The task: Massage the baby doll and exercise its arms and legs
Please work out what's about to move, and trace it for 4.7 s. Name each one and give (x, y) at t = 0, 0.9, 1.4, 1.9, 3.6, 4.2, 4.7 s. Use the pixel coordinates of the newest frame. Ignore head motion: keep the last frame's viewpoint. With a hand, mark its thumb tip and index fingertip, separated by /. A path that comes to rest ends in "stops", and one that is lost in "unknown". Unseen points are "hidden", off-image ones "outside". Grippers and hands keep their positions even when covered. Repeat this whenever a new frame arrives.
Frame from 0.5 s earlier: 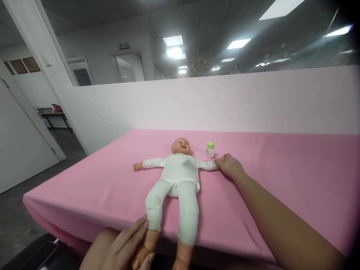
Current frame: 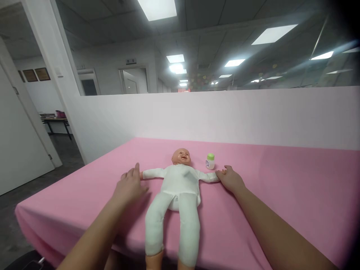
left hand: (146, 185)/(140, 165) (153, 162)/(146, 154) unknown

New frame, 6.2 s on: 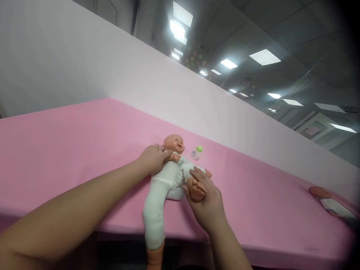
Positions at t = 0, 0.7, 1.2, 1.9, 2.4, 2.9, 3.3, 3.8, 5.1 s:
left hand: (168, 158)/(171, 154) (162, 149)/(164, 142) (152, 142)/(151, 140) (165, 154)/(172, 147) (164, 155)/(171, 147) (152, 142)/(150, 140) (153, 142)/(151, 141) (166, 153)/(169, 146) (151, 141)/(149, 142)
right hand: (186, 186)/(189, 171) (180, 197)/(184, 180) (183, 249)/(190, 230) (187, 200)/(193, 184) (177, 189)/(179, 174) (188, 233)/(195, 210) (183, 245)/(188, 222) (189, 198)/(192, 182) (184, 243)/(186, 222)

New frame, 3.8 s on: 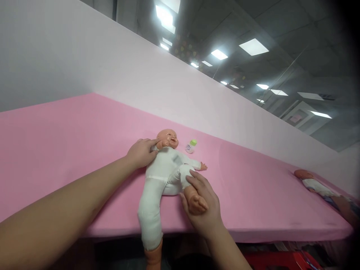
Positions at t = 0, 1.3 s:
left hand: (159, 150)/(162, 142) (142, 138)/(140, 140)
right hand: (185, 194)/(187, 178) (182, 238)/(183, 218)

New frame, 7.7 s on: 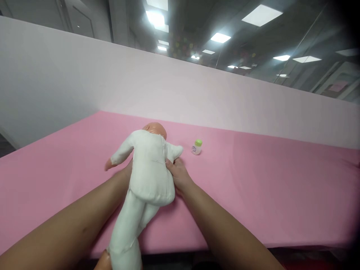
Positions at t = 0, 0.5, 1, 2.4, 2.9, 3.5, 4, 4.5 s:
baby doll in white bodysuit: (150, 174) (161, 169) (163, 171) (166, 165) (167, 167) (166, 168) stops
right hand: (166, 159)/(166, 152) (174, 157)/(187, 148) (177, 161)/(181, 155) (170, 177)/(173, 181) (170, 173)/(172, 169) (172, 171)/(172, 167) (171, 171)/(169, 163) (172, 172)/(170, 161)

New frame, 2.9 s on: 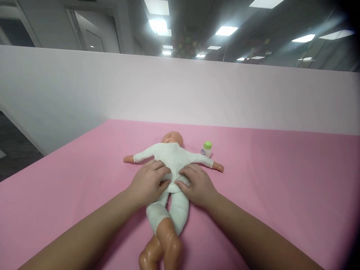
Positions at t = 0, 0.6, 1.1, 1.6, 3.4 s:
baby doll in white bodysuit: (173, 174) (172, 175) (172, 176) (172, 178) (173, 184)
left hand: (168, 179)/(170, 178) (166, 176)/(169, 173) (167, 177)/(171, 171) (169, 177)/(170, 170) (171, 174)/(166, 155)
right hand: (177, 181)/(179, 177) (178, 179)/(178, 174) (178, 179)/(176, 169) (179, 180)/(177, 167) (178, 172)/(180, 159)

